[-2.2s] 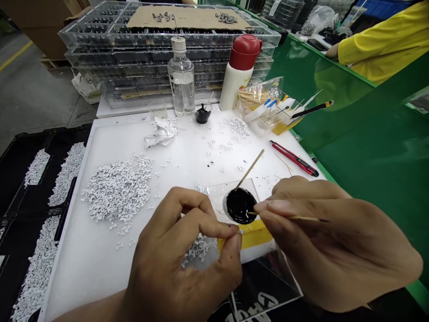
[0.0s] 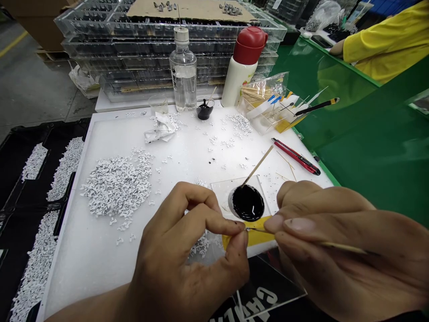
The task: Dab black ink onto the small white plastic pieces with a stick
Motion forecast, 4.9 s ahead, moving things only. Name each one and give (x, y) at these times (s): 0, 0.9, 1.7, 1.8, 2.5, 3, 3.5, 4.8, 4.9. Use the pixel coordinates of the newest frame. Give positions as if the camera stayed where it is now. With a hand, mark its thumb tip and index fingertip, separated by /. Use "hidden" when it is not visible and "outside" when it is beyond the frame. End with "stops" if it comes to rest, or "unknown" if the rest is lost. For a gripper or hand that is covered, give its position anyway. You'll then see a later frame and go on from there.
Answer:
thin wooden ink-tipped stick: (312, 241) (311, 241) (316, 243) (323, 245) (342, 247) (298, 213) (312, 218) (315, 246) (314, 246)
right hand: (270, 244)/(280, 227) (262, 243)/(272, 224) (267, 244)/(273, 227) (284, 246)/(278, 228) (247, 260)/(277, 239) unknown

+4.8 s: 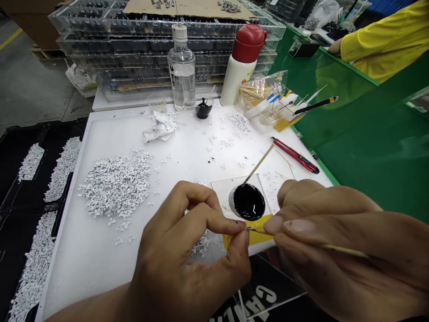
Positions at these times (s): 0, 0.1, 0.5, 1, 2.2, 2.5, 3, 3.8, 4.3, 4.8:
thin wooden ink-tipped stick: (316, 245) (316, 245) (316, 245) (320, 246) (297, 209) (295, 209) (335, 233) hidden (319, 241) (321, 242)
right hand: (261, 250)/(268, 224) (263, 245)/(271, 223) (264, 249)/(270, 226) (262, 248)/(281, 226) unknown

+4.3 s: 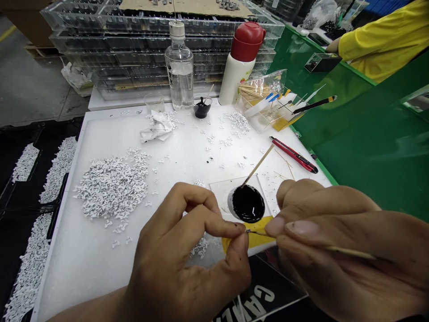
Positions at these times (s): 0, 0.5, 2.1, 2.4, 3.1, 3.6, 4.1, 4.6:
small white plastic piece: (247, 231) (247, 231) (247, 232) (214, 210) (153, 163) hidden hidden hidden
small white plastic piece: hidden hidden hidden hidden hidden (180, 205) (166, 203) (163, 208)
left hand: (225, 222)/(232, 236) (226, 223)/(232, 237) (223, 223)/(233, 239) (191, 203)/(198, 207) (148, 164)/(156, 167) (178, 205)/(178, 208) (158, 201)/(164, 207) (161, 204)/(159, 210)

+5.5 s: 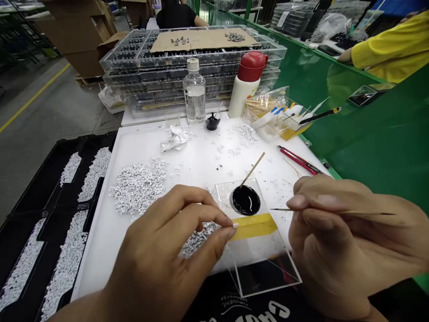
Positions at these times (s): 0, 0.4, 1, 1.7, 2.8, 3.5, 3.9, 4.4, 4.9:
thin wooden ink-tipped stick: (296, 196) (303, 210) (283, 206) (280, 205) (287, 218) (299, 223) (288, 206) (281, 204) (280, 204)
small white plastic piece: (235, 225) (241, 222) (244, 221) stops
left hand: (213, 217)/(222, 225) (224, 218)/(233, 220) (228, 215)/(235, 219) stops

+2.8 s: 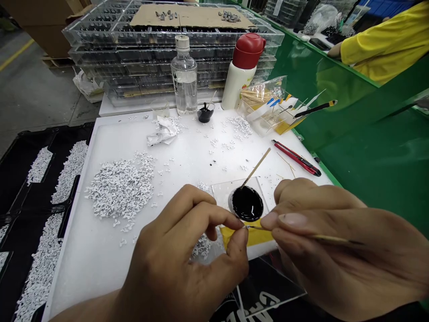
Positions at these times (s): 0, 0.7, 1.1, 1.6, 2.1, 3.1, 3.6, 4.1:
thin wooden ink-tipped stick: (307, 235) (322, 240) (309, 219) (294, 211) (292, 211) (313, 238) (308, 237) (314, 240)
right hand: (245, 267)/(286, 233) (279, 240)/(268, 223) (255, 274)/(292, 230) (255, 210)/(264, 200) (256, 214)/(270, 203) (272, 242)/(268, 220) (256, 244)/(265, 223) (261, 244)/(264, 221)

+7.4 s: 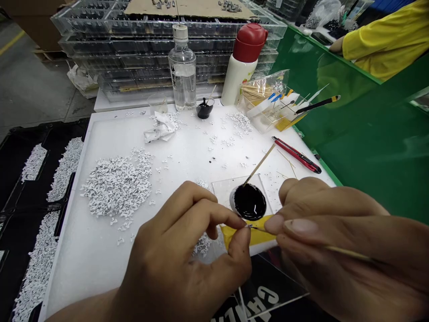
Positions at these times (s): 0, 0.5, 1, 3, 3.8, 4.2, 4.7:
thin wooden ink-tipped stick: (320, 246) (317, 245) (316, 244) hidden (300, 210) hidden hidden
right hand: (262, 248)/(264, 222) (278, 250)/(280, 226) (275, 248)/(276, 225) unknown

